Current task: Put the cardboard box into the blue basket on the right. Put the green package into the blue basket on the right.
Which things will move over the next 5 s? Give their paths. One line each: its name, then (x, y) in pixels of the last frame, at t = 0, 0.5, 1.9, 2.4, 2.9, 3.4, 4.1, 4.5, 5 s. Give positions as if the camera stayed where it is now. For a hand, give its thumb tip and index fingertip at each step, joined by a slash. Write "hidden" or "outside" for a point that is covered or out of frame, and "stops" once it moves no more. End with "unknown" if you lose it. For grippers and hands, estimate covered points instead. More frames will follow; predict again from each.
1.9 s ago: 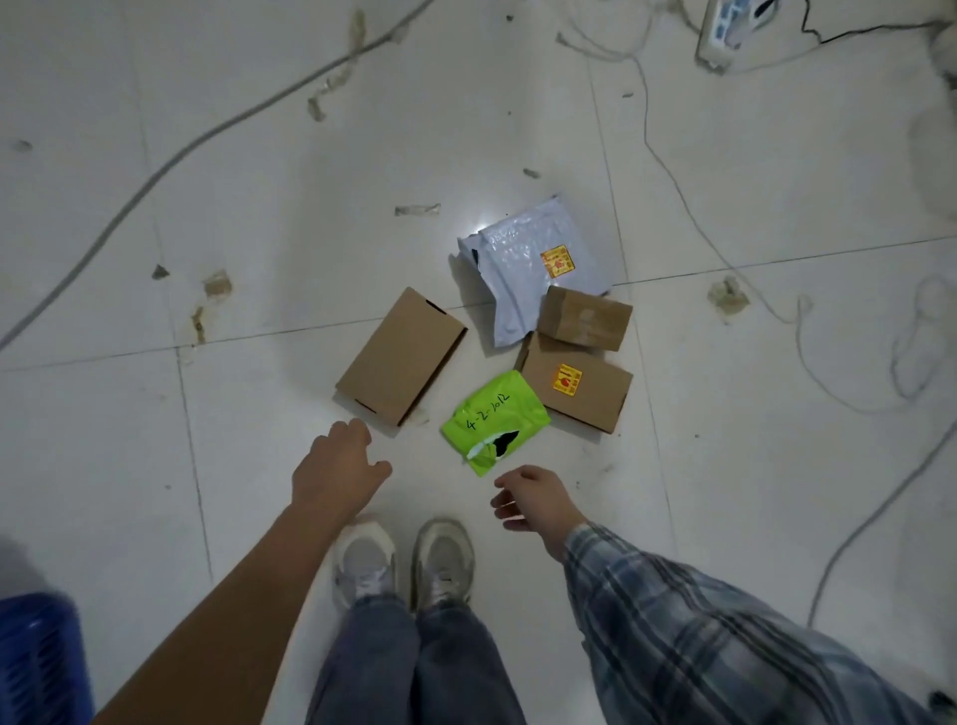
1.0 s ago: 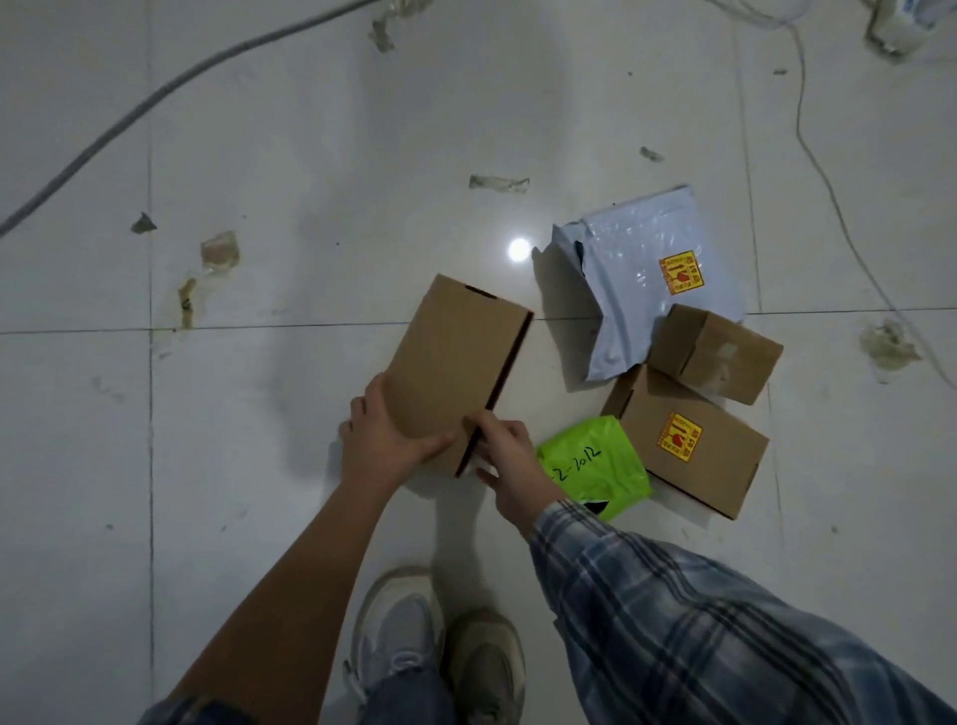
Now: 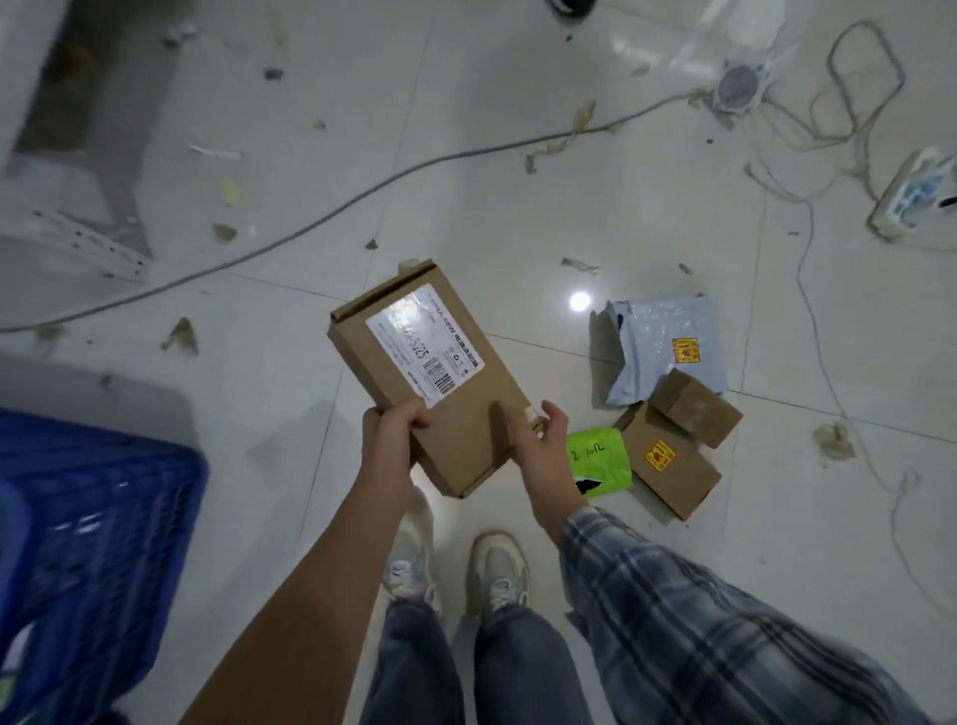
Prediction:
flat cardboard box with white label: (431, 378) (79, 467) outside outside (27, 531) stops
left hand: (426, 422)/(422, 397) (59, 470)/(76, 451) outside outside/(24, 556) (38, 552)/(55, 542) outside (400, 497)/(389, 501) (534, 489)/(515, 485) (569, 446)/(557, 445)
right hand: (500, 402)/(528, 402) (160, 447)/(195, 444) outside outside outside (124, 471)/(97, 494) (569, 629)/(568, 635) (630, 637)/(626, 642) (642, 535)/(638, 539)

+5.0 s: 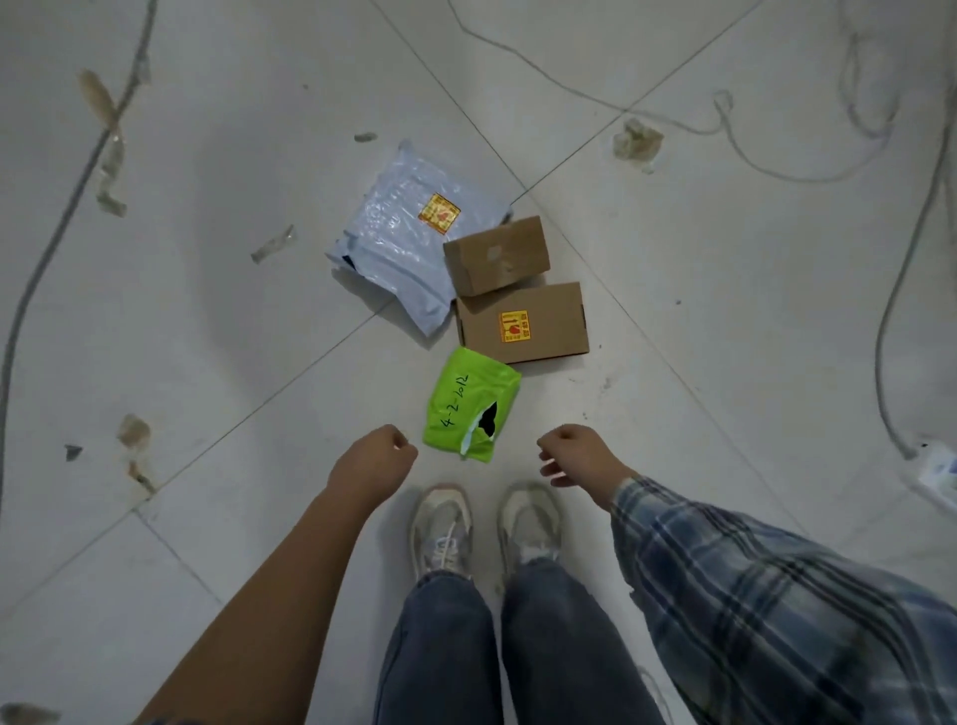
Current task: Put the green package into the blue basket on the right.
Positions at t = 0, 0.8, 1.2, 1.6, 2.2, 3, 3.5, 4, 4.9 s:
green package marked 3-3: (471, 404) (477, 414) (444, 389) (420, 362) (245, 511) outside outside outside outside
left hand: (405, 447)/(401, 451) (483, 436)/(449, 410) (468, 420)/(452, 397) (424, 394)/(418, 361) (232, 534)/(220, 511) outside outside outside outside
right hand: (543, 442)/(542, 450) (483, 406)/(489, 408) (464, 370)/(456, 378) (459, 373)/(449, 348) (313, 560)/(299, 530) outside outside outside outside

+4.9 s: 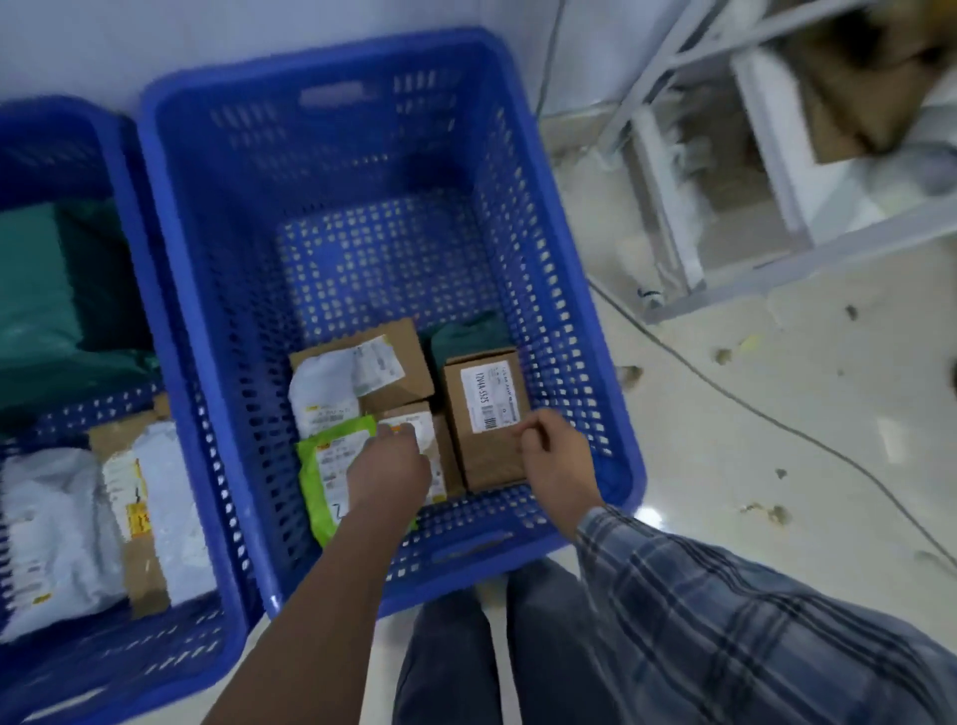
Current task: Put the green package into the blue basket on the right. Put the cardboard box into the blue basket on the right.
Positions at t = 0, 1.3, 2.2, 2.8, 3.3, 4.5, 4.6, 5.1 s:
left hand: (414, 447)/(406, 434) outside outside outside outside outside outside outside
right hand: (529, 428)/(516, 440) outside outside outside outside outside outside outside

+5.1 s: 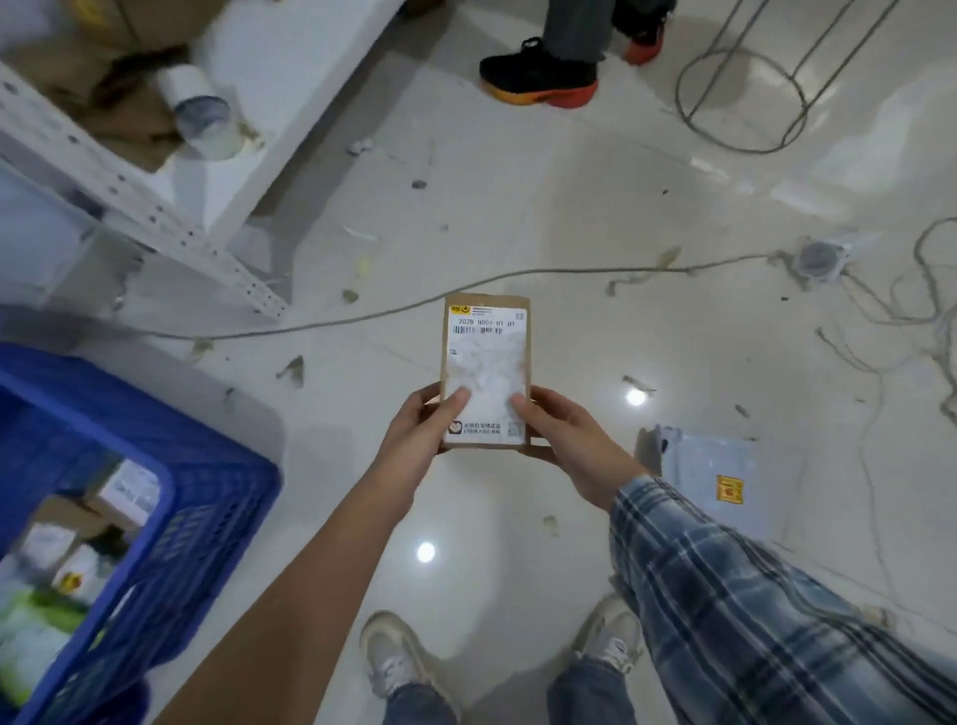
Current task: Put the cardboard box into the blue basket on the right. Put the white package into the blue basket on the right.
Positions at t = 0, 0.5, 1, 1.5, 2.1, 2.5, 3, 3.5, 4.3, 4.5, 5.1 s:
small taped cardboard box: (486, 371) (56, 499) (17, 578) (113, 550) (76, 559) stops
left hand: (463, 389)/(456, 385) (30, 552)/(27, 536) outside (101, 601)/(101, 572) (71, 616)/(66, 618) (42, 465)/(68, 465) (377, 471)/(378, 480) (586, 466)/(582, 474) (652, 443)/(642, 435) (668, 436)/(663, 419) (700, 453)/(686, 444)
right hand: (508, 399)/(503, 393) (51, 513)/(83, 495) (21, 573)/(31, 562) (119, 548)/(132, 538) (109, 511)/(109, 522) (217, 426)/(196, 435) (524, 502)/(513, 504) (690, 538)/(682, 539) (746, 575)/(736, 571) (749, 548)/(746, 551) (708, 510)/(710, 521)

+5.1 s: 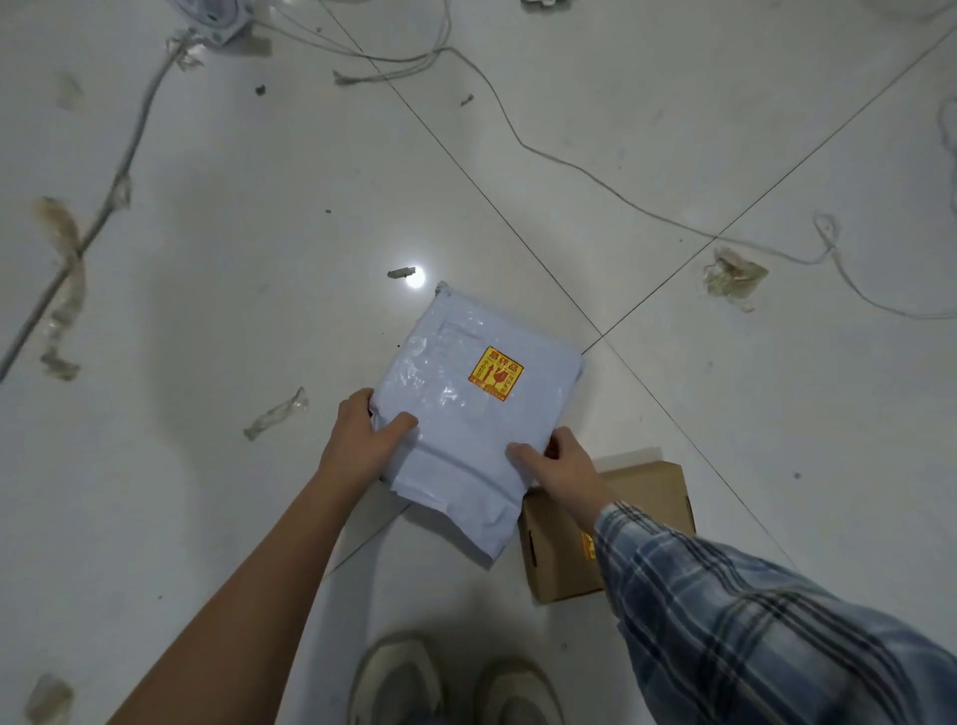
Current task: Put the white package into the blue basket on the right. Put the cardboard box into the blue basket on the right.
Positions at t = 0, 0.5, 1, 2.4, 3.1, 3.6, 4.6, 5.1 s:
white package with fragile stickers: (474, 414) (421, 350) outside hidden hidden outside outside outside
left hand: (415, 416)/(400, 410) (495, 390)/(435, 367) unknown
right hand: (511, 443)/(531, 435) (441, 412)/(496, 353) (513, 606)/(577, 383) unknown

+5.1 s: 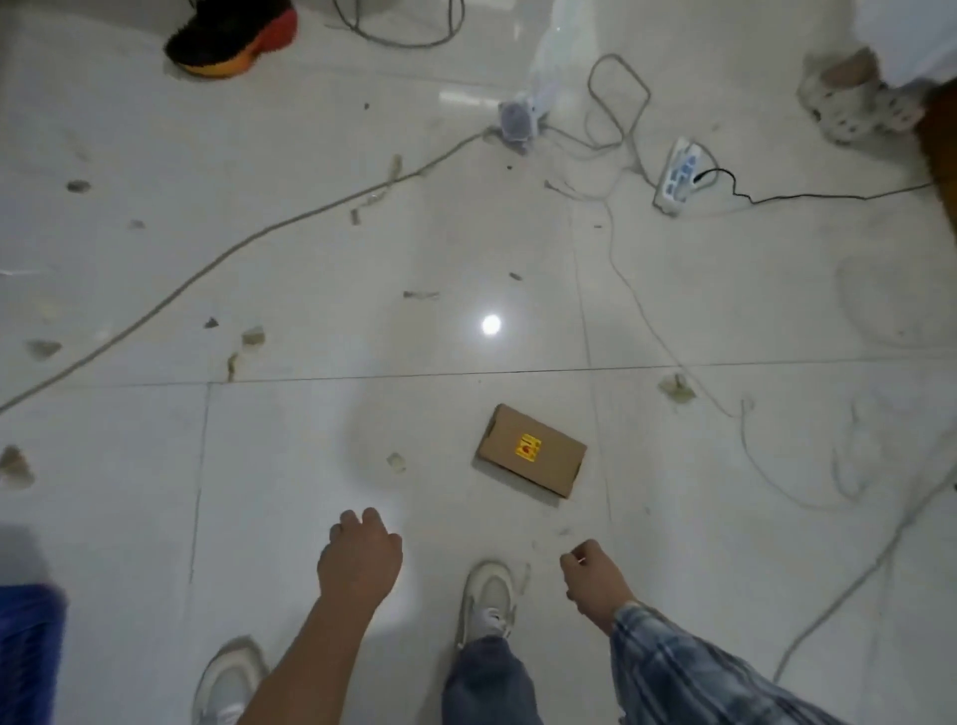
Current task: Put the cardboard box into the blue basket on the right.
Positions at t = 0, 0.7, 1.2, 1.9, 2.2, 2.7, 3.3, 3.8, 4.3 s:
flat cardboard box with fragile stickers: (531, 450) (531, 450) (538, 446) (522, 358) (361, 372) outside outside outside outside
left hand: (385, 527)/(372, 526) (499, 466)/(474, 446) (505, 435)/(491, 432) (444, 346)/(409, 346) (345, 375)/(329, 373) outside outside outside outside
right hand: (564, 557)/(569, 565) (580, 493)/(589, 494) (593, 457)/(578, 464) (582, 375)/(588, 367) (393, 434)/(403, 413) outside outside outside outside

